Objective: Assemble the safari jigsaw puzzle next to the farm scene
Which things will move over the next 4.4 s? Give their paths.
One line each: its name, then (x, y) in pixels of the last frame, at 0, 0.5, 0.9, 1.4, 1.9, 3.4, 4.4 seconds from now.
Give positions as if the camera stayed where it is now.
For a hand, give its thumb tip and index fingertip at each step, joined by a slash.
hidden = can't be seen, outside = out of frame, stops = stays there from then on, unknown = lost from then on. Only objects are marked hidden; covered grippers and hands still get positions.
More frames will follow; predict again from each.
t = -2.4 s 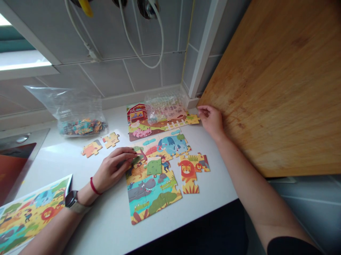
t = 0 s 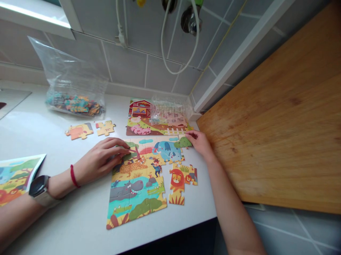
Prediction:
left hand: (122, 156)/(130, 155) (122, 156)/(131, 155) (122, 157)/(131, 155) (122, 157)/(131, 155) (126, 163)/(132, 149) (123, 159)/(131, 146) (124, 159)/(132, 149)
right hand: (185, 135)/(184, 135) (179, 139)/(181, 137) (182, 139)/(185, 141) (200, 124)/(197, 134) (189, 129)/(191, 137) (180, 144)/(180, 144) (172, 184)/(178, 166)

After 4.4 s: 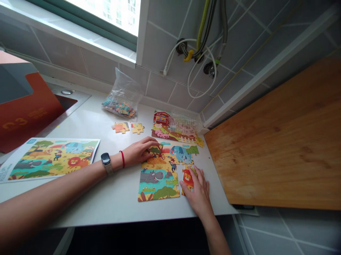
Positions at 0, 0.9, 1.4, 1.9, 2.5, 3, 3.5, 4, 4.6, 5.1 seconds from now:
joined lion puzzle pieces: (189, 178) (210, 184) (210, 190) stops
tree trunk puzzle piece: (158, 150) (158, 149) (159, 151) (162, 150) (165, 151) (193, 155) (196, 158) stops
left hand: (153, 153)/(160, 147) (151, 154)/(158, 140) (153, 155)/(159, 143) (155, 157)/(154, 153) (154, 157)/(152, 156) stops
right hand: (184, 182)/(188, 168) (208, 190)/(208, 180) (184, 178)/(182, 169) (162, 155)/(160, 153) (167, 153)/(169, 152) (196, 156)/(197, 154) (198, 158)/(196, 155) (197, 159)/(199, 154) (206, 158)/(204, 157) (205, 158)/(204, 157)

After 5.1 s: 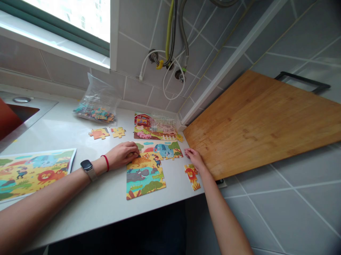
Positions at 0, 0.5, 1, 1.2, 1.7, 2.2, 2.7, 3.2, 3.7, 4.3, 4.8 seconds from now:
joined lion puzzle pieces: (192, 175) (192, 175) (192, 175) (192, 175) (192, 175) (192, 175) (192, 175) (192, 175) (192, 175) (192, 175) (180, 174)
left hand: (138, 154)/(138, 156) (138, 154)/(138, 156) (138, 154)/(139, 156) (138, 154)/(138, 156) (138, 155)/(139, 156) (138, 155)/(138, 156) (136, 154)/(136, 155) (115, 135)/(113, 125) (119, 137)/(121, 131) (119, 137)/(121, 135) (119, 136)/(121, 134)
right hand: (185, 151)/(184, 150) (185, 152)/(183, 151) (186, 155)/(181, 154) (186, 156)/(181, 154) (186, 156)/(181, 155) (186, 157)/(181, 154) (186, 156)/(181, 154) (186, 156)/(181, 155) (198, 159)/(195, 155) (190, 181)/(193, 178) (179, 184)/(180, 182)

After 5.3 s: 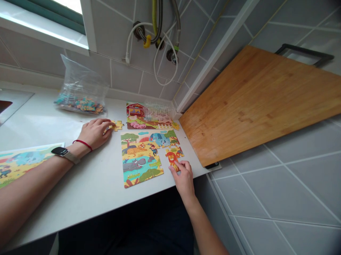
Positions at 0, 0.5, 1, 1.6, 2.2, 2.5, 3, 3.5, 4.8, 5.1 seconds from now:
left hand: (111, 128)/(113, 125) (111, 128)/(113, 125) (148, 152)/(151, 149) (176, 182)/(177, 172) (176, 176)/(177, 171) (174, 166)/(171, 150) (172, 165)/(172, 149) (171, 162)/(171, 148) (175, 164)/(175, 153) (175, 166)/(176, 156)
right hand: (172, 166)/(173, 161) (183, 157)/(186, 155) (173, 153)/(180, 149) (176, 150)/(180, 151) (176, 149)/(180, 147) (176, 149)/(180, 147) (176, 149)/(180, 147) (176, 149)/(179, 147) (185, 146)/(180, 143) (193, 151)/(187, 149)

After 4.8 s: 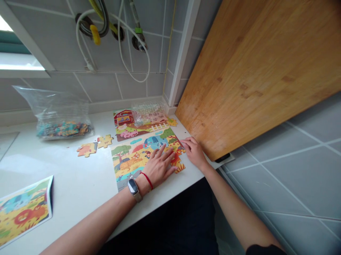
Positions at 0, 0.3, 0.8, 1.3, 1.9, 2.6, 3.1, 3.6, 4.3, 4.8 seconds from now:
orange lion-body puzzle piece: (87, 149) (87, 149) (87, 149) (87, 149) (87, 149) (86, 148) (70, 146) (124, 152) (185, 159) (184, 157)
left hand: (177, 167)/(175, 154) (177, 169)/(178, 157) (176, 195)/(180, 176) (141, 221)/(143, 198) (104, 173)/(103, 163) (88, 146)/(83, 142) (83, 153)/(68, 140) unknown
right hand: (185, 144)/(179, 141) (195, 147)/(188, 147) (193, 147)/(186, 148) (191, 149)/(185, 149) (192, 150)/(185, 148) (192, 150)/(185, 149) (193, 150)/(186, 150) (192, 150)/(185, 150) (192, 160)/(188, 153) (190, 160)/(187, 154)

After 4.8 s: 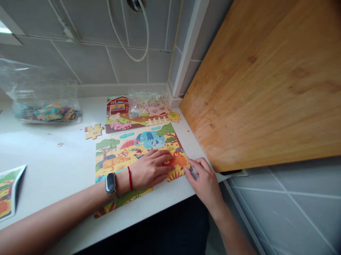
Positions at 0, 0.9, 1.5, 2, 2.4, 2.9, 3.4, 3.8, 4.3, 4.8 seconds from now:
yellow-green puzzle piece: (173, 117) (173, 117) (173, 117) (173, 117) (173, 117) (174, 114) (178, 118) (151, 161) stops
left hand: (169, 175)/(174, 169) (164, 206)/(170, 191) (83, 155)/(88, 141) (92, 138)/(93, 122) (91, 138)/(90, 128) (89, 137)/(84, 127) stops
right hand: (188, 167)/(185, 159) (190, 163)/(186, 161) (188, 164)/(187, 167) (188, 164)/(188, 166) (184, 149)/(183, 147) (172, 121)/(172, 112) (174, 124)/(176, 114) (153, 168)/(144, 153) (150, 172)/(147, 154) (151, 171)/(146, 156)

